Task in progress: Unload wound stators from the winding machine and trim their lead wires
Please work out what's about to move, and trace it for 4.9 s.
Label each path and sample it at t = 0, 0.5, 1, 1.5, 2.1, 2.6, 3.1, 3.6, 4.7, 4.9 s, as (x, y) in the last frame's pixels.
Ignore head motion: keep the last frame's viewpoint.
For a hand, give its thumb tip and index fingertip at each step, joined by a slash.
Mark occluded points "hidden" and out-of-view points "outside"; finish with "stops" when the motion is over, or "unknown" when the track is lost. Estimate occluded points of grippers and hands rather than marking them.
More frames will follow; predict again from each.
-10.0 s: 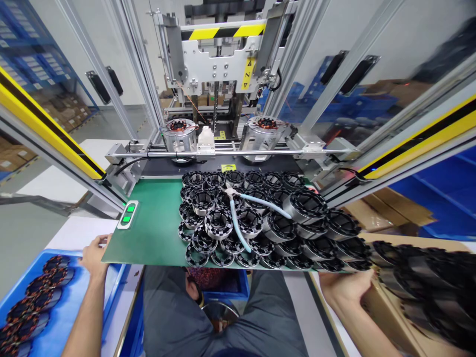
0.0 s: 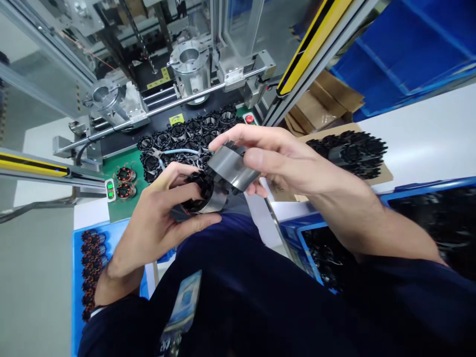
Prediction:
unwound steel stator core: (233, 167) (214, 149) (183, 19) (187, 50) (189, 52) (179, 63) (164, 80) (164, 80) hidden hidden
unwound steel stator core: (204, 193) (195, 183) (163, 192) (141, 195) (137, 204) (136, 199) (142, 186) (126, 197) (85, 89) (113, 94)
left hand: (219, 216)/(207, 208) (200, 199)/(189, 200) (167, 192)/(169, 195) (143, 194)/(140, 192) (133, 203)/(131, 195) (134, 199)/(126, 185) (94, 187)/(126, 172) (81, 196)/(117, 181) (100, 210)/(103, 206) (109, 208)/(110, 205)
right hand: (234, 157)/(209, 151) (207, 147)/(197, 132) (183, 46)/(179, 12) (190, 60)/(179, 42) (196, 66)/(180, 43) (147, 41)/(156, 50) (111, 182)/(120, 180) (79, 213)/(102, 207) (74, 114)/(76, 91) (105, 109)/(98, 90)

